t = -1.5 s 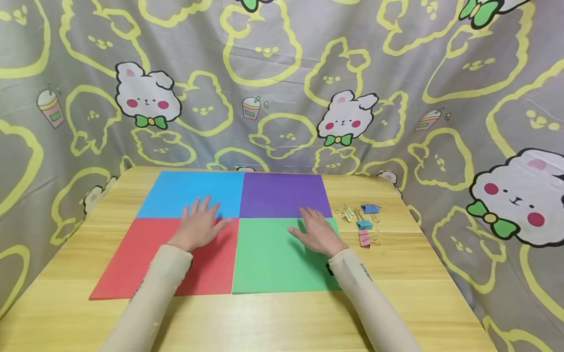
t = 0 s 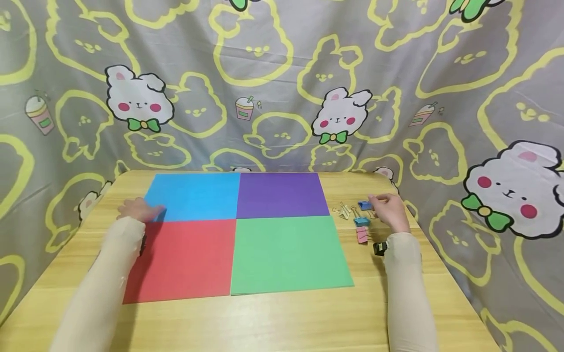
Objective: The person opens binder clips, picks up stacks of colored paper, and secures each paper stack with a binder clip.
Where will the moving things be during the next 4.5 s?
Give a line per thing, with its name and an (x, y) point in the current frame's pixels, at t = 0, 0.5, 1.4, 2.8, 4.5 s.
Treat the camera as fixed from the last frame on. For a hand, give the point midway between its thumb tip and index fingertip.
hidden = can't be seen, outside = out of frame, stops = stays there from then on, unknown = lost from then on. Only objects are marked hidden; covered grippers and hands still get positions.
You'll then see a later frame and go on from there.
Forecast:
right hand: (374, 196) (376, 205) (377, 206) (373, 208) (379, 205)

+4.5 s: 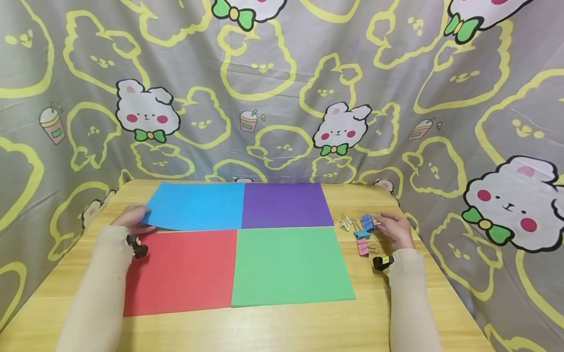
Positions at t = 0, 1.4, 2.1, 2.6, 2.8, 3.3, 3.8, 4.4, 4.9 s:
blue paper stack: hidden (194, 204) (189, 200) (193, 196) (198, 195) (208, 194) (216, 195) (220, 194) (226, 193)
blue binder clip: (368, 222) (367, 220) (367, 216) (365, 212) (365, 210) (363, 208) (359, 206) (352, 201) (343, 197)
right hand: (380, 216) (382, 216) (380, 212) (380, 212) (380, 212) (378, 209) (373, 206) (366, 201) (358, 198)

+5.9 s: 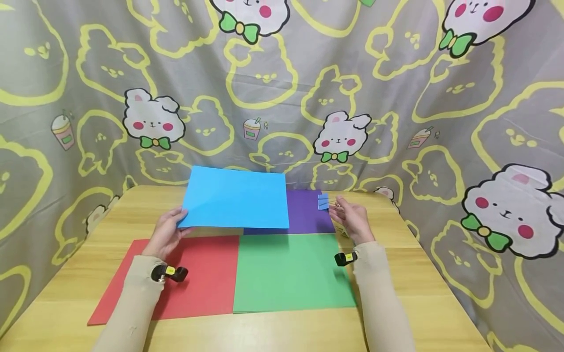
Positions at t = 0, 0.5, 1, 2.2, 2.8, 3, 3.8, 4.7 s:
blue paper stack: (236, 198) (239, 199) (241, 199) (247, 201) (251, 202) (252, 202) (256, 204) (260, 204)
blue binder clip: (323, 202) (320, 203) (320, 203) (317, 204) (316, 202) (315, 202) (313, 202) (310, 203)
left hand: (184, 208) (186, 208) (188, 208) (194, 208) (198, 208) (199, 208) (204, 208) (209, 210)
right hand: (337, 200) (334, 202) (333, 202) (331, 202) (330, 202) (330, 202) (328, 202) (324, 202)

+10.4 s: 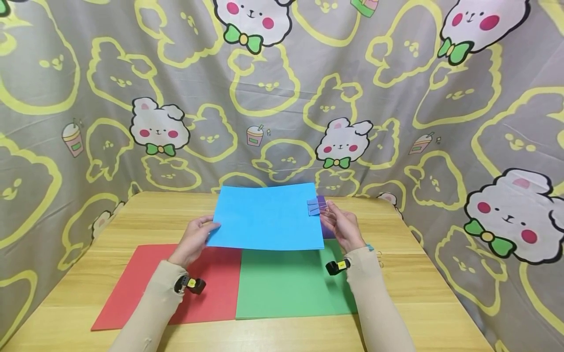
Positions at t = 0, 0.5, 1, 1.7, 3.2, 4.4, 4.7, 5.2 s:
blue paper stack: (267, 217) (267, 214) (266, 211) (264, 208) (267, 208) (263, 217) (258, 213) (247, 207)
blue binder clip: (314, 207) (314, 207) (314, 207) (312, 203) (316, 203) (312, 210) (308, 205) (298, 197)
left hand: (218, 222) (218, 220) (217, 219) (216, 216) (217, 216) (216, 216) (211, 214) (199, 208)
right hand: (328, 205) (329, 206) (330, 206) (325, 203) (326, 201) (316, 206) (313, 201) (302, 193)

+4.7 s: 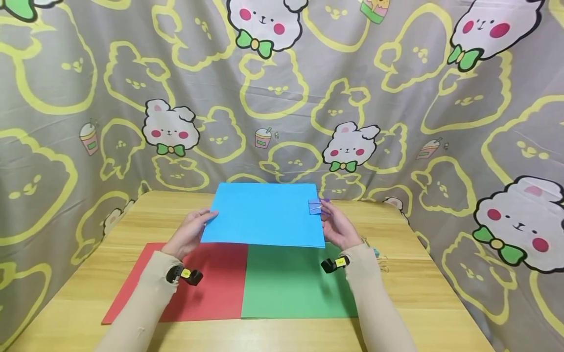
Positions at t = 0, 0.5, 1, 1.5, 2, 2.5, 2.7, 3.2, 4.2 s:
blue paper stack: (265, 214) (255, 208) (245, 204) (238, 199) (232, 201) (221, 206) (215, 207) (210, 210) (205, 216)
blue binder clip: (315, 207) (305, 199) (295, 196) (286, 191) (280, 193) (266, 198) (261, 198) (254, 201) (246, 208)
left hand: (219, 214) (207, 208) (198, 205) (191, 200) (186, 199) (173, 203) (166, 203) (161, 206) (159, 212)
right hand: (320, 204) (309, 196) (299, 191) (290, 187) (283, 188) (269, 193) (263, 194) (255, 197) (248, 208)

